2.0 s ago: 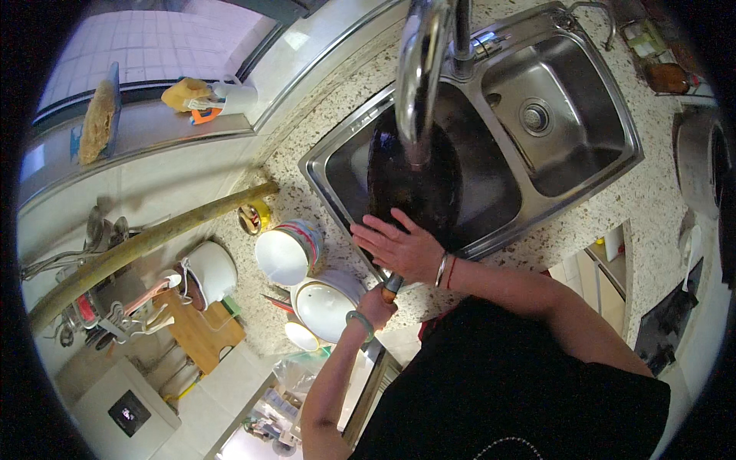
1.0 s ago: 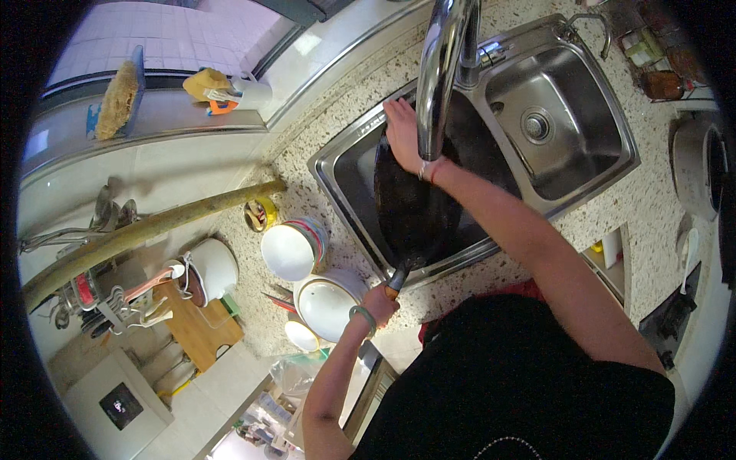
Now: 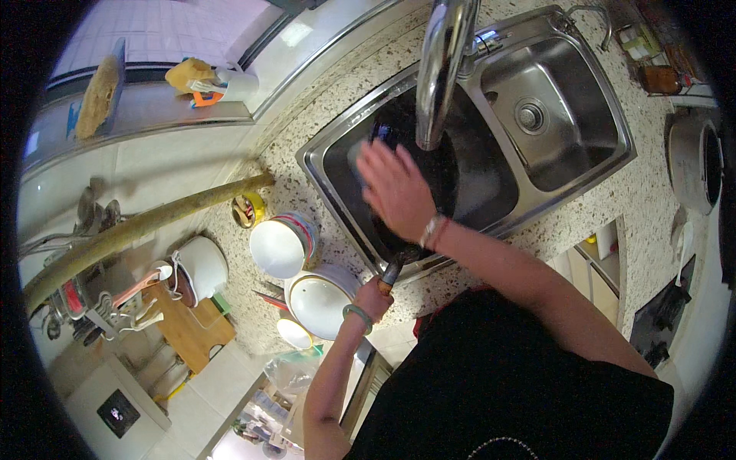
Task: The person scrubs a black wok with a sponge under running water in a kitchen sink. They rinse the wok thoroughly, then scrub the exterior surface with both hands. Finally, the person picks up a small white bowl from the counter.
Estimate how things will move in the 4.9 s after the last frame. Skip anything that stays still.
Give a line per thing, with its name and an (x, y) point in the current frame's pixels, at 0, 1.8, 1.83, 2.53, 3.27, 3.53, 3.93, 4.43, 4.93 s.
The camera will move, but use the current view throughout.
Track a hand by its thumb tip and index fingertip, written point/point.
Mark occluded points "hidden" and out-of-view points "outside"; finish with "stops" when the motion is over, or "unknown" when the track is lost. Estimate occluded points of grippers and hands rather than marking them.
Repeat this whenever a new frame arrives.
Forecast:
black wok with wooden handle: (412, 190) (416, 193) (414, 194) (414, 187) (401, 189) (402, 190) (399, 188) (400, 185) (394, 192)
gray scouring sponge: (363, 163) (369, 145) (378, 127) (451, 139) (436, 141) (392, 163) (414, 133) (427, 121) (420, 122)
left hand: (391, 296)/(384, 284) (392, 298)/(385, 285) (393, 297)/(385, 285) (398, 306)/(394, 292) (385, 302)/(379, 294) (383, 302)/(379, 293) (384, 303)/(380, 294) (384, 300)/(377, 295) (383, 307)/(375, 303)
right hand: (369, 189)/(368, 154) (382, 171)/(371, 147) (386, 152)/(377, 129) (452, 138)/(450, 129) (432, 142)/(432, 127) (397, 184)/(386, 157) (408, 157)/(408, 132) (426, 122)/(423, 110) (420, 115)/(414, 117)

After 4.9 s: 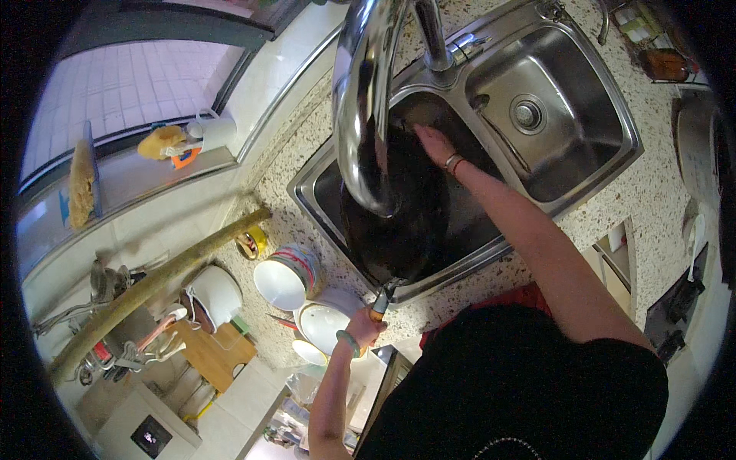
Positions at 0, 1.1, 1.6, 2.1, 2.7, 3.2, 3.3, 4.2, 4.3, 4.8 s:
black wok with wooden handle: (394, 207) (398, 202) (397, 204) (400, 203) (401, 204) (404, 199) (403, 204) (405, 203) (397, 206) (415, 241)
gray scouring sponge: (416, 132) (420, 170) (429, 157) (424, 137) hidden hidden hidden (464, 161) (463, 155) (443, 186)
left hand: (389, 322)/(381, 319) (389, 321)/(384, 315) (390, 320)/(384, 313) (392, 316)/(383, 314) (392, 320)/(389, 310) (391, 318)/(386, 308) (391, 321)/(387, 311) (391, 329)/(386, 318) (382, 340)/(374, 329) (420, 365)/(408, 363)
right hand: (416, 126)/(410, 126) (419, 188)/(419, 160) (425, 167)/(430, 146) (424, 134)/(423, 125) (409, 145)/(407, 134) (410, 125)/(406, 123) (390, 175)/(383, 150) (461, 152)/(461, 152) (465, 144)/(458, 147) (427, 155)/(422, 148)

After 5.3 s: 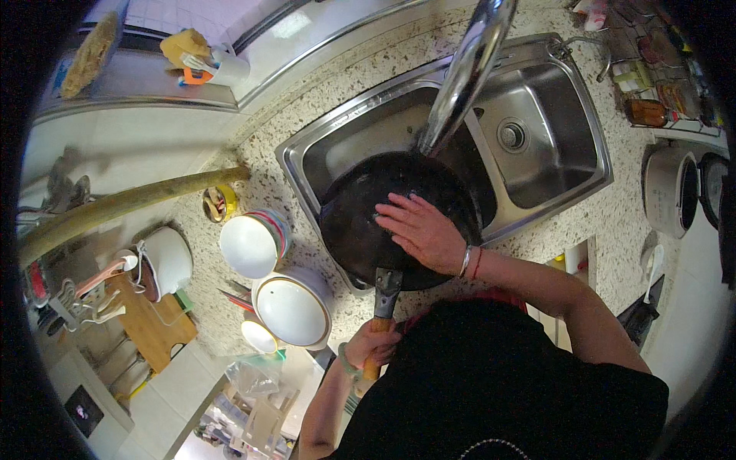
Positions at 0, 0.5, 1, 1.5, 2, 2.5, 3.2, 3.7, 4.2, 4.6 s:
black wok with wooden handle: (398, 221) (398, 222) (401, 220) (404, 220) (378, 241) (350, 259) (456, 279) (518, 229) (532, 145) (533, 140)
gray scouring sponge: (393, 215) (407, 186) (425, 171) (453, 168) (440, 183) hidden hidden hidden hidden (475, 211)
left hand: (399, 337)/(389, 332) (401, 337)/(391, 333) (404, 336)/(396, 331) (399, 336)/(391, 333) (391, 362)/(380, 360) (409, 396)/(395, 386) (403, 396)/(390, 389) (473, 374)/(464, 365) (545, 279)/(536, 274) (556, 259)/(546, 255)
right hand: (399, 237)/(382, 218) (407, 203)/(396, 183) (429, 183)/(420, 165) (453, 170)/(449, 161) (440, 167)/(433, 159) (425, 196)/(404, 186) (506, 264)/(481, 266) (581, 203)/(562, 190) (588, 155)/(596, 141) (588, 154)/(592, 137)

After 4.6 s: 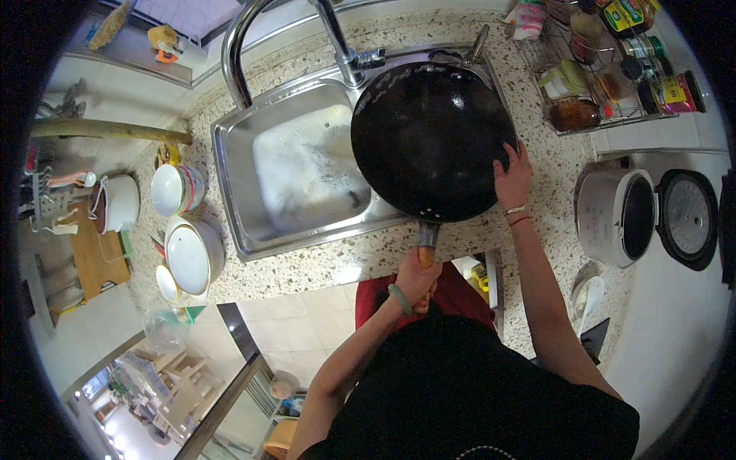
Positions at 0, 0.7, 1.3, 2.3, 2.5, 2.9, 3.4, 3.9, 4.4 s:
gray scouring sponge: (353, 199) (351, 184) (345, 191) (429, 151) (431, 160) (426, 187) (422, 182) (427, 151) (439, 132)
left hand: (440, 264)/(432, 259) (426, 272)/(428, 258) (379, 261)/(388, 256) (427, 237)/(425, 240) (435, 233)/(433, 238) (434, 233)/(440, 246) (441, 237)/(436, 252) (450, 236)/(441, 252) (449, 235)/(442, 249)
right hand: (500, 161)/(507, 144) (345, 202)/(349, 190) (333, 211)/(339, 198) (433, 159)/(431, 141) (443, 169)/(432, 152) (436, 207)/(429, 188) (425, 201)/(425, 188) (436, 180)/(431, 167) (444, 154)/(440, 142)

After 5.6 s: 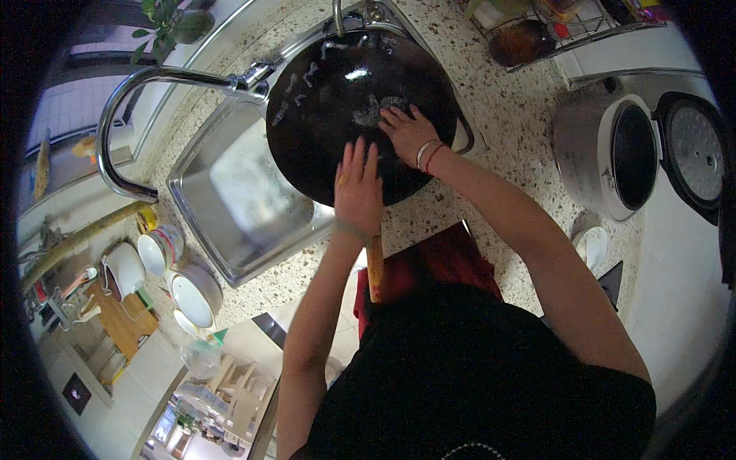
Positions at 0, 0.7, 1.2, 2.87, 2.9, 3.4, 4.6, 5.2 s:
gray scouring sponge: (383, 110) (386, 129) (384, 96) (399, 106) (411, 121) (426, 132) (400, 93) (347, 72)
left hand: (378, 176)/(373, 145) (383, 156)/(381, 129) (380, 127)/(380, 101) (402, 140)/(401, 112) (408, 150)/(407, 122) (423, 165)/(420, 136) (399, 131)/(398, 104) (342, 98)/(342, 74)
right hand: (393, 141)/(385, 124) (403, 149)/(390, 137) (394, 124)/(383, 109) (417, 130)/(407, 118) (423, 140)/(413, 128) (439, 150)/(426, 139) (414, 123)/(406, 109) (351, 101)/(344, 82)

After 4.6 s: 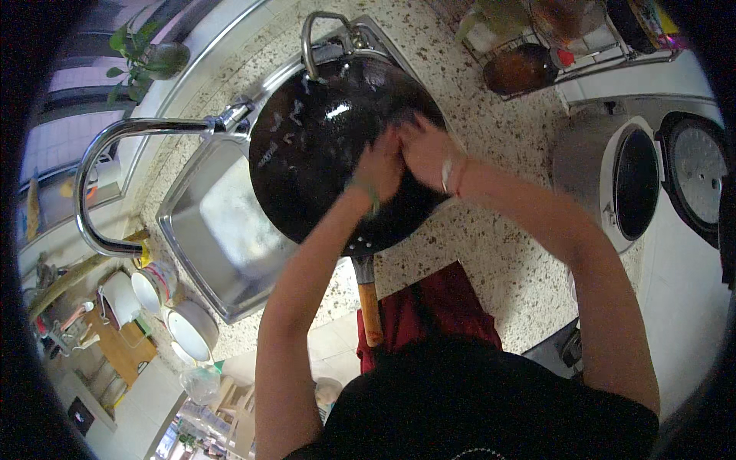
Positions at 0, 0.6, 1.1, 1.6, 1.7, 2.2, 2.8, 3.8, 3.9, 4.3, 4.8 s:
gray scouring sponge: (400, 122) (344, 98) (357, 98) (299, 143) (307, 104) (368, 176) (339, 182) (354, 102) (324, 111) (351, 98) (357, 93)
left hand: (398, 163)/(398, 133) (339, 126)/(340, 99) (349, 132)/(351, 106) (328, 184)/(304, 152) (336, 143)/(303, 114) (378, 201)/(372, 175) (352, 209)/(344, 182) (353, 133)/(346, 109) (329, 143)/(322, 119) (352, 126)/(348, 99) (354, 124)/(351, 98)
right hand: (415, 156)/(406, 139) (348, 130)/(341, 109) (364, 135)/(355, 113) (333, 163)/(313, 154) (332, 128)/(311, 116) (391, 193)/(374, 177) (363, 196)/(349, 179) (368, 134)/(353, 113) (343, 143)/(326, 124) (361, 131)/(350, 110) (372, 125)/(359, 104)

